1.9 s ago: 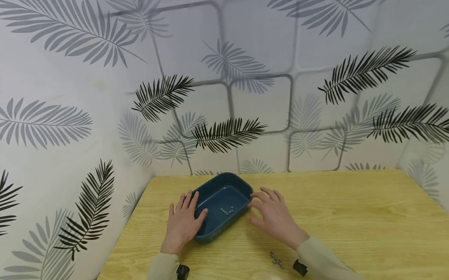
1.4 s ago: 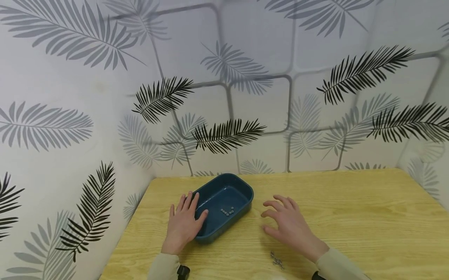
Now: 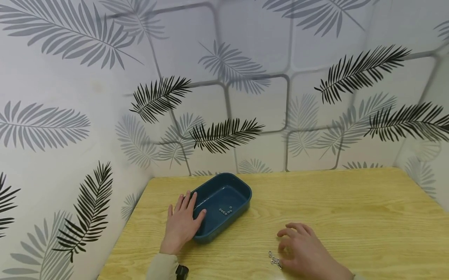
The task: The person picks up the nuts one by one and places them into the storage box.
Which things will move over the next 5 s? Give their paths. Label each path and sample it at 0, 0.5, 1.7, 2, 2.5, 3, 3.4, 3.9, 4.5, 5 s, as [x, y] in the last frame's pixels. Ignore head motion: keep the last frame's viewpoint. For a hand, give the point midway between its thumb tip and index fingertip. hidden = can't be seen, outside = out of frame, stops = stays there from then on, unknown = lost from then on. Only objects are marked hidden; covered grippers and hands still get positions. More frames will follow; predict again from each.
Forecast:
small silver hex nut: hidden hidden hidden hidden hidden hidden hidden [278, 239] [273, 226] [268, 219]
right hand: [276, 249] [276, 255] [274, 251] [274, 250] [273, 249] [276, 247] [278, 245] [277, 232] [272, 221] [266, 214]

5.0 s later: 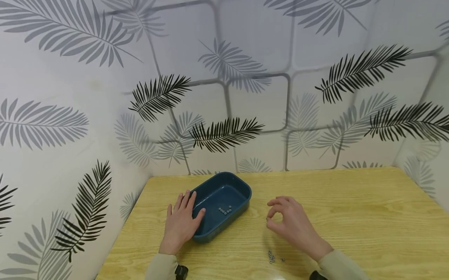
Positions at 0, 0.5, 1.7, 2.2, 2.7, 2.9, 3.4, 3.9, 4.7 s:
small silver hex nut: [267, 219] [262, 210] [247, 200] [242, 197] [235, 196] [233, 195] [228, 195] [224, 198] [221, 203]
right hand: [266, 213] [260, 206] [246, 196] [242, 194] [237, 193] [235, 192] [230, 193] [227, 194] [223, 200]

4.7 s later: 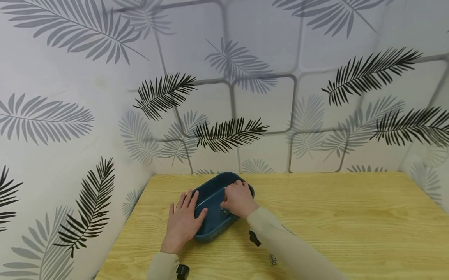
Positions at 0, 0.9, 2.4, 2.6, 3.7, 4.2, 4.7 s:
right hand: [226, 200] [226, 197] [247, 203] [252, 204] [276, 230] [282, 242] [284, 251]

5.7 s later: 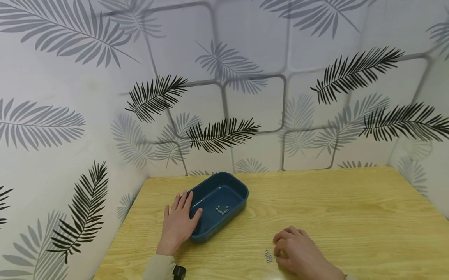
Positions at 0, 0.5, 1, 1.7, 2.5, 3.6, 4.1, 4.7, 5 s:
small silver hex nut: [278, 257] [278, 256] [278, 252] [271, 238] [262, 222] [247, 203] [241, 198] [233, 193] [229, 191]
right hand: [273, 249] [274, 249] [276, 246] [269, 230] [261, 217] [247, 201] [241, 196] [233, 190] [230, 189]

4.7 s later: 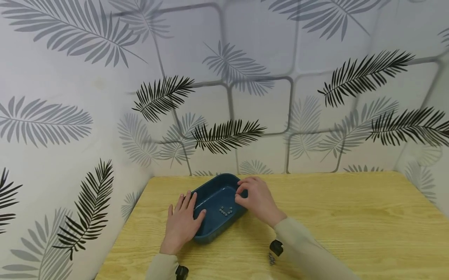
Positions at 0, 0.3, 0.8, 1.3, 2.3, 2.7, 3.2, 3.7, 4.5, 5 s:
small silver hex nut: [237, 194] [233, 192] [226, 194] [223, 200] [219, 218] stops
right hand: [237, 192] [234, 190] [228, 192] [224, 198] [223, 199] [228, 199] [235, 203] [246, 209] [261, 223] [268, 233]

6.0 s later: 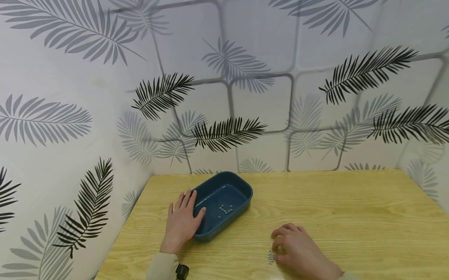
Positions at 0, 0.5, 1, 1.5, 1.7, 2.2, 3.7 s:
small silver hex nut: hidden hidden [272, 253] [273, 251] [275, 249] [275, 243] [256, 212]
right hand: [272, 244] [270, 246] [270, 246] [272, 244] [272, 243] [272, 237] [255, 208]

